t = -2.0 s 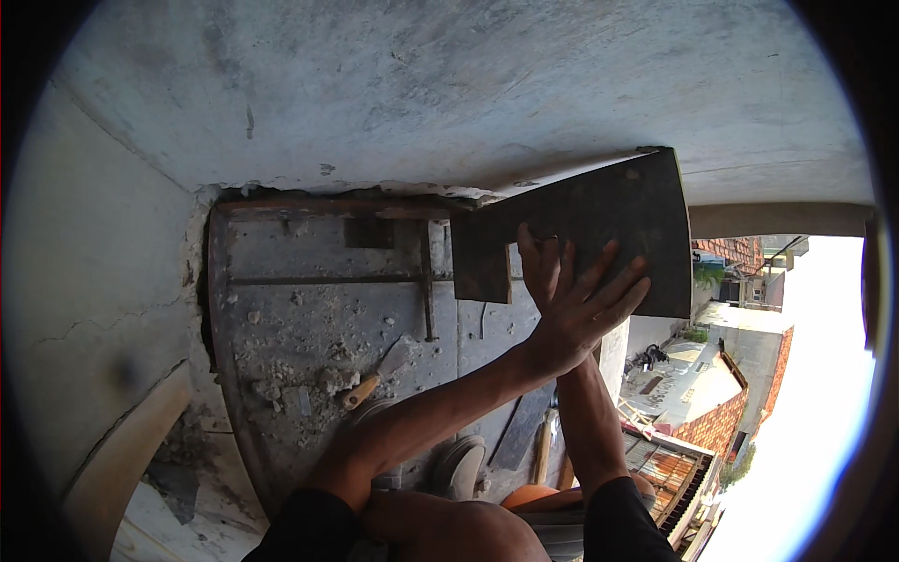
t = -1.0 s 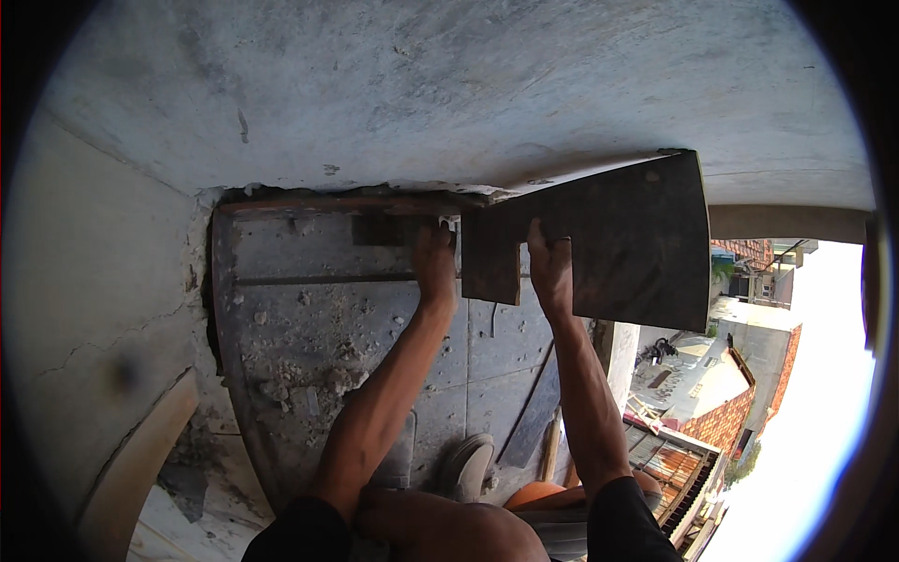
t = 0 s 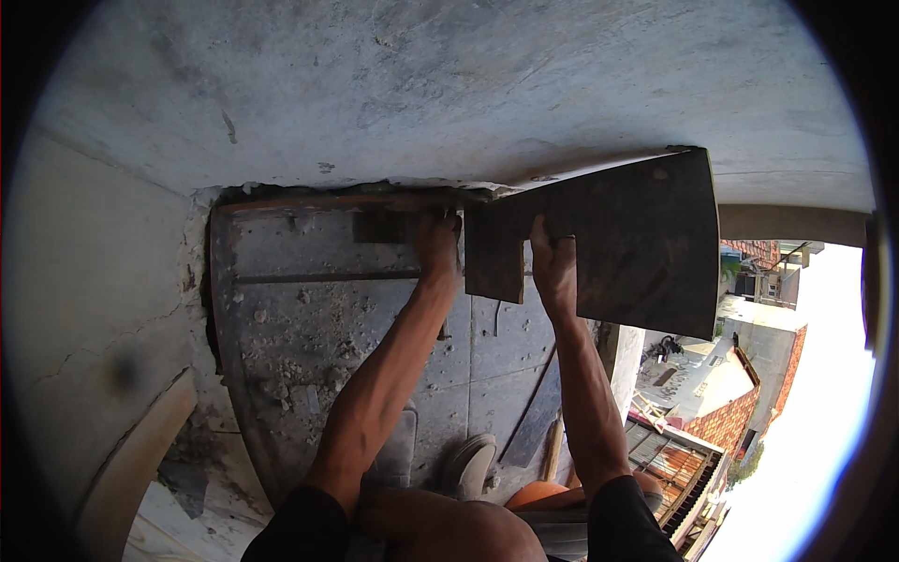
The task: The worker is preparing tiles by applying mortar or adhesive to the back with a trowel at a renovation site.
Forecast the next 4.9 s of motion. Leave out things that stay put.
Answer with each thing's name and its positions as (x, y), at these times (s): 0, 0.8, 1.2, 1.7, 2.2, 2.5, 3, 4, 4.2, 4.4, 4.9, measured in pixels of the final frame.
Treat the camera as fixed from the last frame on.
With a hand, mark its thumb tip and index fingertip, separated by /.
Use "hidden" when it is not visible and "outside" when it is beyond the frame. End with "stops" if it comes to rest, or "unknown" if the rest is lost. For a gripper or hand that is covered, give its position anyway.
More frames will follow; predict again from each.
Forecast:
large dark tile with a notch: (601, 242) (592, 242) (592, 240) (592, 246) (588, 238) (586, 241) (587, 238) (670, 333) (686, 330) (664, 352) (550, 360)
left hand: (453, 216)/(447, 200) (374, 206)/(368, 206) (384, 198)/(375, 201) (382, 200)/(376, 200) (379, 199)/(375, 200) (380, 199)/(374, 199) (383, 198)/(377, 199) (291, 240)/(281, 233) (285, 227)/(276, 224) (271, 201)/(269, 210) (253, 192)/(261, 204)
right hand: (538, 229)/(538, 235) (529, 228)/(529, 235) (528, 227)/(526, 214) (526, 231)/(521, 211) (516, 234)/(519, 208) (518, 228)/(522, 207) (527, 224)/(517, 206) (631, 308)/(622, 321) (651, 321)/(644, 338) (635, 359)/(635, 368) (558, 375)/(559, 376)

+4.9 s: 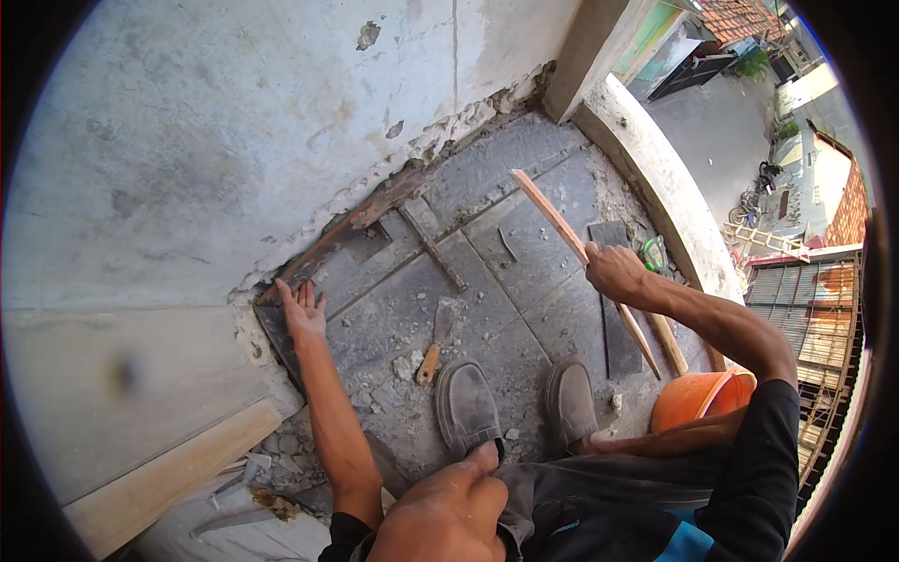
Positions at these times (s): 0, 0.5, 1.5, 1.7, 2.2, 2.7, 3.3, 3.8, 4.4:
large dark tile with a notch: (579, 253) (555, 157) (383, 195) (392, 196) (376, 200) (579, 107) (656, 268) (682, 265) (692, 254)
left hand: (273, 281)/(296, 285) (278, 279)/(296, 280) (295, 274)/(303, 272) (296, 273)/(301, 272) (297, 273)/(302, 272) (273, 286)/(294, 284) (272, 276)/(293, 280) (267, 273)/(284, 283) (322, 252)/(329, 263)
right hand: (595, 261)/(600, 261) (489, 238)/(526, 248) (342, 242)/(333, 224) (350, 238)/(339, 222) (331, 237)/(328, 229) (497, 162)/(514, 173) (674, 283)/(674, 253) (698, 275)/(701, 249) (660, 243)/(664, 216)

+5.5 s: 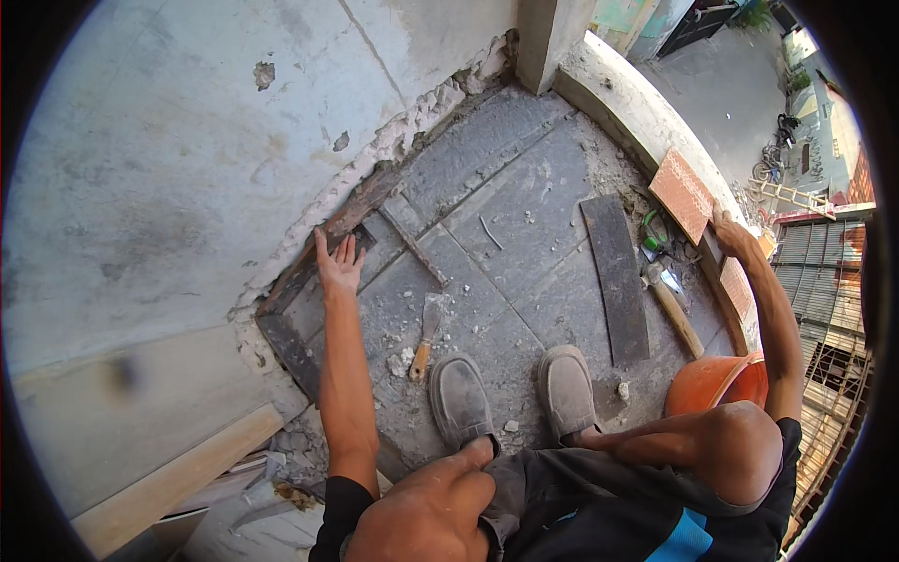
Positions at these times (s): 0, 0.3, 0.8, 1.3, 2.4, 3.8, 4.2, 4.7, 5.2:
large dark tile with a notch: (705, 225) (683, 218) (703, 218) stops
hammer with wooden handle: (671, 309) (671, 309) (682, 306) (672, 288) (387, 274) (379, 312) (370, 378) (327, 329) (332, 325)
left hand: (315, 231)/(334, 245) (296, 238)/(317, 254) unknown
right hand: (715, 229)/(716, 203) (705, 231)/(695, 201) (677, 322)/(685, 305) (680, 295)/(689, 288) (446, 309)/(435, 311) (445, 345)/(435, 345) (411, 390)/(404, 392) (378, 376)/(349, 356) (388, 372)/(351, 358)

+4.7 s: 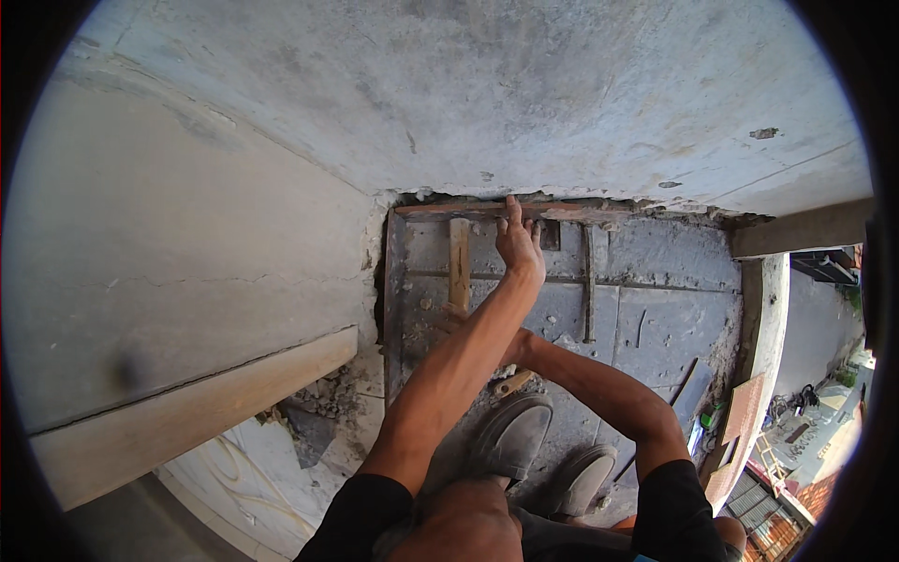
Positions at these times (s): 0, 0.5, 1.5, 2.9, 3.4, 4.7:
hammer with wooden handle: (459, 288) (463, 284) (475, 278) (604, 292) (581, 288) (670, 399)
left hand: (508, 199)/(511, 207) (509, 200)/(509, 207) (507, 197)/(506, 203) (495, 191)/(490, 200) (499, 192)/(495, 204) (496, 185)/(489, 201)
right hand: (460, 362)/(440, 318) (461, 359)/(442, 322) (476, 346)/(452, 332) (569, 349)/(569, 346) (555, 349)/(550, 344) (635, 374)/(651, 359)

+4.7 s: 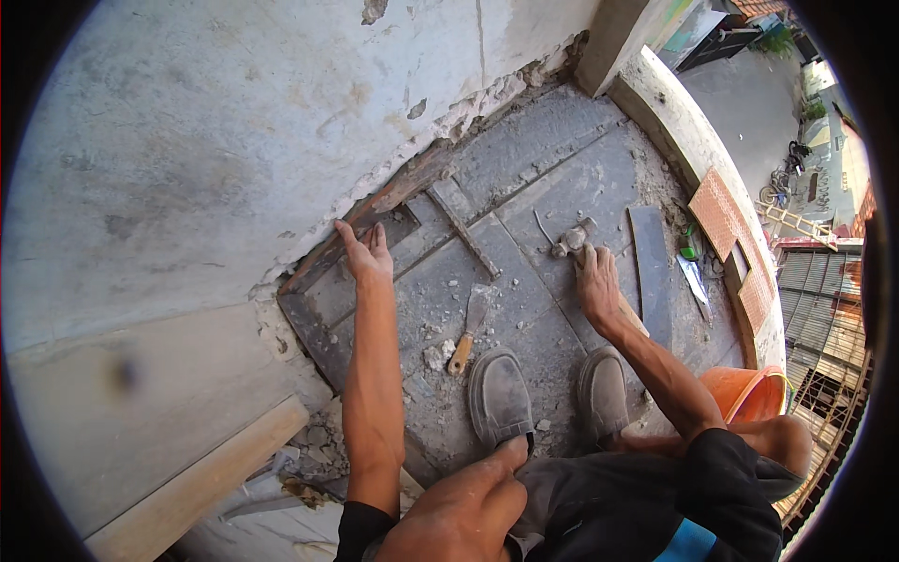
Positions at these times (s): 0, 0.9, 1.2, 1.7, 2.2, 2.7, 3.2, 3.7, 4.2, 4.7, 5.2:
left hand: (335, 220)/(353, 230) (330, 226)/(342, 231) (354, 230)/(358, 227) (310, 288)/(318, 289) (295, 279)/(326, 281) (296, 274)/(327, 278) stops
right hand: (582, 268)/(585, 244) (596, 236)/(600, 221) (551, 266)/(553, 252) (385, 274)/(385, 267) (353, 274)/(363, 267) (357, 265)/(365, 268) (357, 259)/(366, 267) (359, 263)/(364, 251) (361, 263)/(360, 251) (363, 265)/(356, 258) (360, 266)/(354, 259)

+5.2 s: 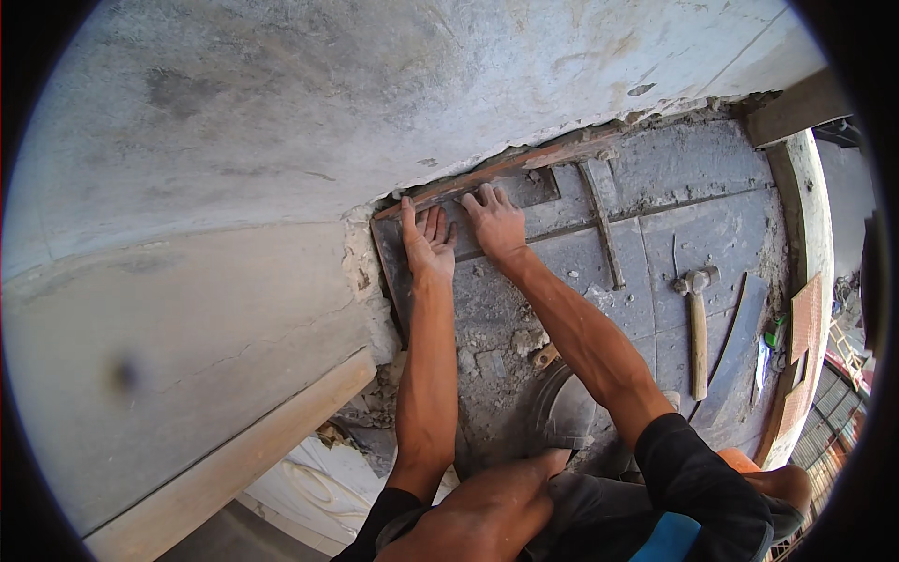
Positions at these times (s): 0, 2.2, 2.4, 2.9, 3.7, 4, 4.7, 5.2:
narrow dark tile strip: (735, 347) (735, 347) (735, 347) (736, 349) (683, 281) (429, 328) (325, 245) (317, 250)
left hand: (402, 204)/(421, 205) (398, 202)/(425, 210) (387, 196)/(415, 204) (447, 233)/(444, 233) (675, 356)/(646, 287) (454, 328)/(465, 304) (327, 240)/(327, 236) (326, 237)/(331, 242)
right hand: (473, 213)/(469, 203) (533, 236)/(540, 216) (736, 251)/(741, 249) (712, 349)/(745, 349) (678, 353)/(729, 294) (520, 379)/(548, 284) (581, 337)/(594, 305) (575, 334)/(585, 306)

